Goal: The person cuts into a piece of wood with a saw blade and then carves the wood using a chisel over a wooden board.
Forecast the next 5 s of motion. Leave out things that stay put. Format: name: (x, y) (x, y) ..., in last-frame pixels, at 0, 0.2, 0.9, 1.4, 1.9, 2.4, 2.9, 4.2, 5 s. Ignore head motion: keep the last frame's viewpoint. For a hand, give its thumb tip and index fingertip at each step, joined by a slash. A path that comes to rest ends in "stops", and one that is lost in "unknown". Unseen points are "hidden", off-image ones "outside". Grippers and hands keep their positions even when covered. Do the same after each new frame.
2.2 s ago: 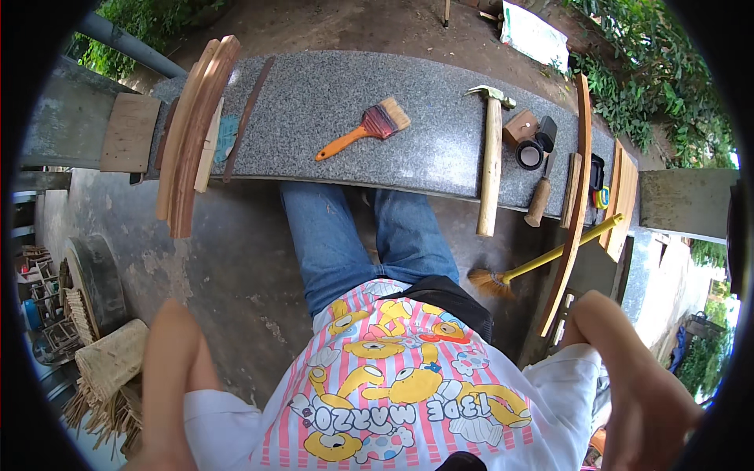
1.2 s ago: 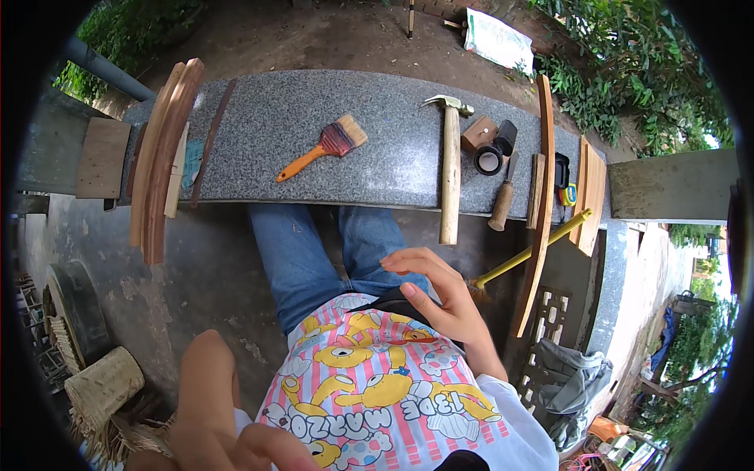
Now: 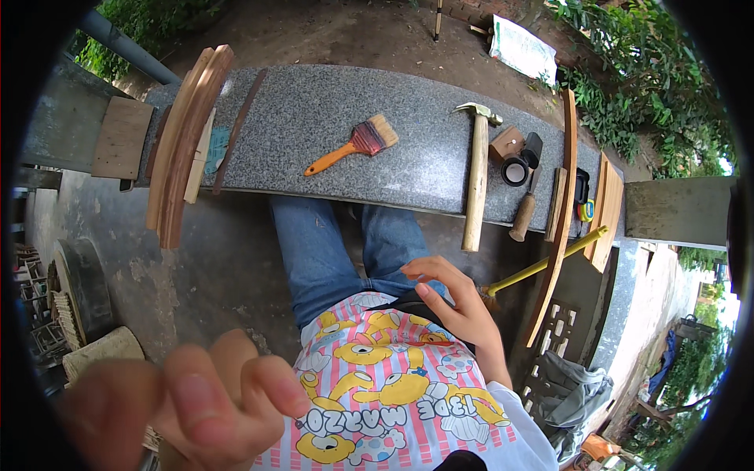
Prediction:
pale tapered wood piece: (199, 159) (199, 159) (199, 159) (199, 159) (199, 159) (199, 159) (199, 159) (199, 159) (212, 143)
right hand: (421, 288)/(408, 272) (418, 289)/(406, 273) (413, 277)/(401, 264) (418, 267)/(408, 253) (412, 268)/(402, 259) (410, 269)/(400, 258) (413, 269)/(403, 260) (405, 276)/(397, 263) (409, 278)/(401, 263)

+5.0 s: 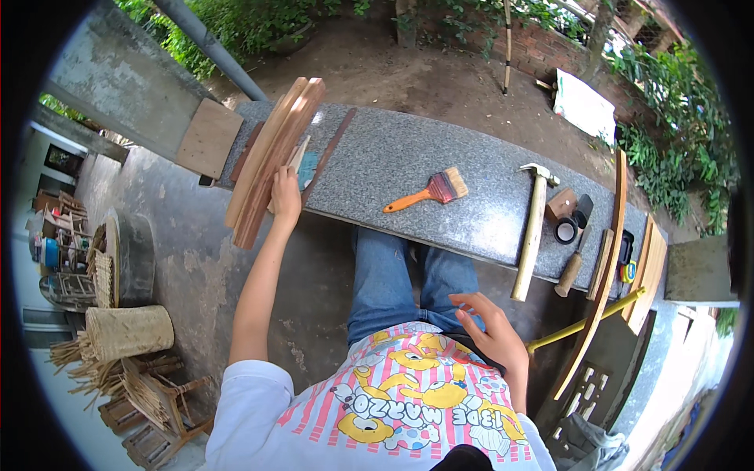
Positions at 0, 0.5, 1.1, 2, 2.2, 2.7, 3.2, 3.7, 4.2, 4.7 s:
short wooden block: (601, 264) (601, 264) (601, 264) (601, 264) (601, 264) (600, 258) (597, 256) (598, 255) (597, 255) (624, 262)
left hand: (296, 176)/(292, 168) (288, 176)/(287, 170) (343, 211)/(345, 202) (370, 178)/(367, 168) (367, 177)/(365, 168) (368, 179)/(365, 170) (369, 179)/(367, 171) (368, 177)/(368, 170) (373, 181)/(372, 172) (376, 182)/(376, 176)
right hand: (460, 313)/(454, 300) (451, 316)/(447, 300) (432, 314)/(430, 300) (582, 288)/(591, 285) (580, 286)/(593, 282) (577, 292)/(591, 277) (576, 285)/(581, 279) (581, 284)/(584, 279) (580, 278)/(587, 275) (615, 305)/(610, 306)

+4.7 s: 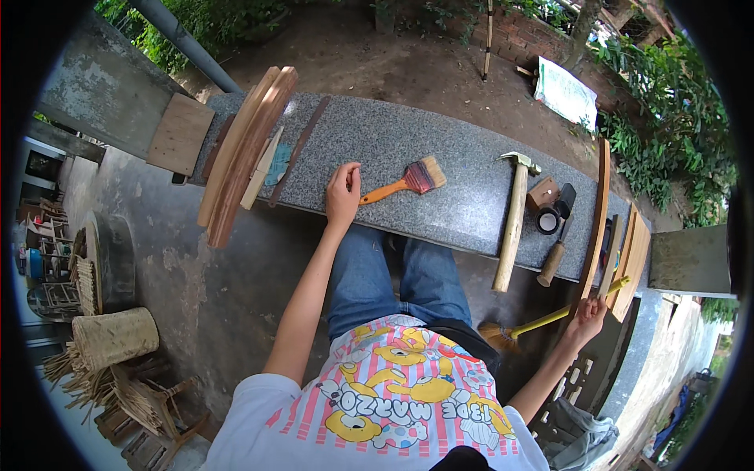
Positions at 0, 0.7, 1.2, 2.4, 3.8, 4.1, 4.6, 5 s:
short wooden block: (611, 257) (458, 223) (410, 190) (407, 198) stops
paintbrush with orange handle: (404, 184) (362, 170) (314, 158) stops
left hand: (356, 171)/(356, 165) (360, 181)/(364, 176) (357, 199)/(358, 193) (422, 213)/(424, 193) (434, 214)/(435, 209) (434, 215)/(435, 210) stops
right hand: (601, 298)/(596, 299) (496, 251)/(494, 256) (448, 206)/(447, 203) (444, 203)/(444, 202) (442, 216)/(441, 208) (441, 221)/(438, 209) (502, 238)/(521, 236) (505, 239)/(518, 230)

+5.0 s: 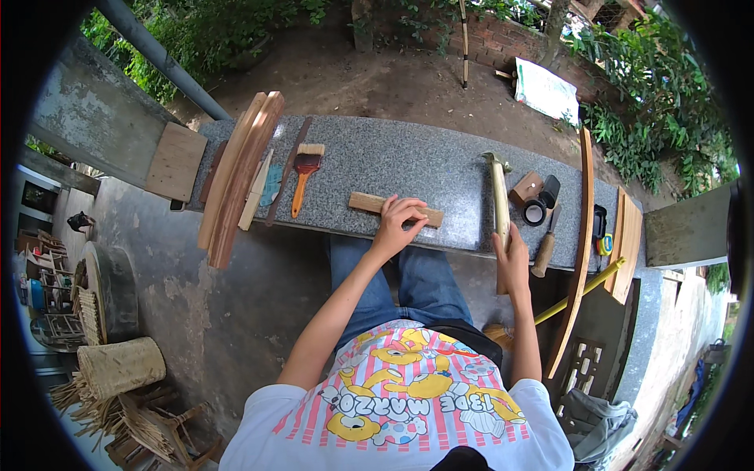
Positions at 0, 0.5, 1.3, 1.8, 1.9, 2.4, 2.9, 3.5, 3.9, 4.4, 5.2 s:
claw hammer with wooden handle: (502, 219) (498, 245) (470, 264) (480, 263) (480, 262) (476, 257) (474, 258) (480, 254) (483, 249) (488, 243) (491, 240)
left hand: (425, 220)/(421, 220) (427, 221)/(422, 220) (427, 221)/(424, 219) (426, 223)/(427, 211) (425, 224)/(426, 211) (431, 223)/(429, 209) (430, 222)/(430, 207) (430, 222)/(430, 208) (431, 223)/(424, 198) (430, 222)/(418, 187) (431, 224)/(416, 187)
right hand: (495, 236)/(507, 226) (484, 272)/(491, 258) (471, 299)/(478, 270) (476, 298)/(484, 268) (476, 298)/(484, 268) (472, 291)/(478, 261) stops

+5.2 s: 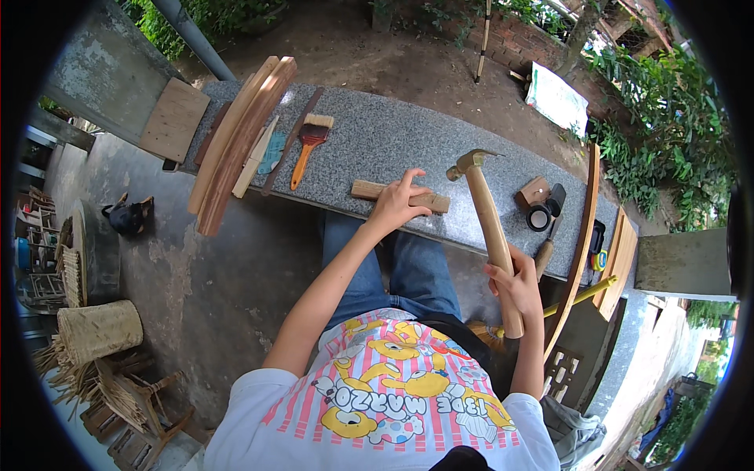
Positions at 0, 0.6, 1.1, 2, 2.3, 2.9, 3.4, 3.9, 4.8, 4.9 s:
claw hammer with wooden handle: (496, 239) (489, 218) (484, 219) stops
dark rusty saw blade: (291, 140) (291, 140) (291, 140) (291, 140) (296, 131) (291, 139) (293, 144) (278, 140) (484, 162) (474, 168)
left hand: (432, 214)/(423, 175) (431, 213)/(439, 189) (432, 211)/(437, 187) (292, 163)/(287, 160) (295, 160)/(289, 156) (268, 193)/(257, 196) (276, 195)/(271, 199) (248, 188)/(251, 190) (426, 261)/(426, 247) (417, 237)/(414, 215)
right hand: (483, 272)/(484, 255) (483, 248)/(496, 220) (477, 240)/(496, 213) (479, 236)/(495, 212) (478, 238)/(494, 213) (478, 238)/(494, 212) (478, 238)/(494, 213) (476, 238)/(493, 212) (466, 221)/(450, 222) (471, 230)/(460, 234)

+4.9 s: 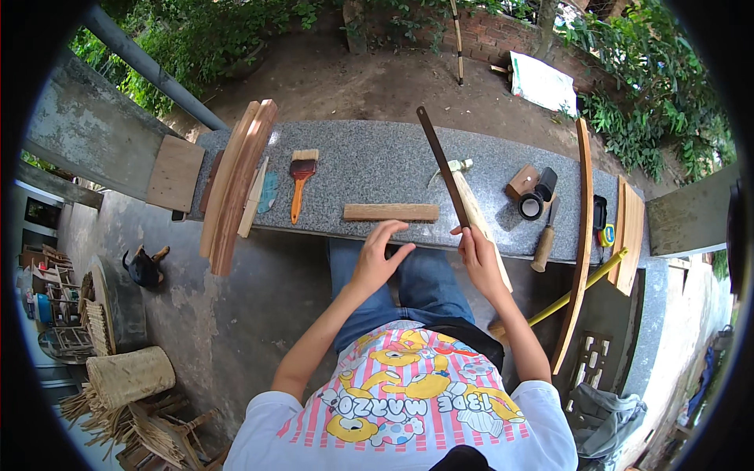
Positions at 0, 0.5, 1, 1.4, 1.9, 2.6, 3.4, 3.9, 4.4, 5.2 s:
short wooden block: (391, 212) (383, 216) (378, 218) (378, 219) (378, 217) (374, 209) stops
dark rusty saw blade: (445, 172) (420, 212) (407, 204) (407, 207) (404, 202) (400, 195) (398, 194) (397, 192) (398, 191) (404, 198)
left hand: (413, 248)/(406, 228) (391, 227)/(378, 212) (400, 216)/(384, 201) (401, 215)/(386, 203) (399, 214)/(387, 201) (394, 203)/(384, 200) stops
right hand: (463, 232)/(455, 238) (448, 256)/(455, 261) (436, 248)/(442, 250) (437, 252)/(444, 255) unknown

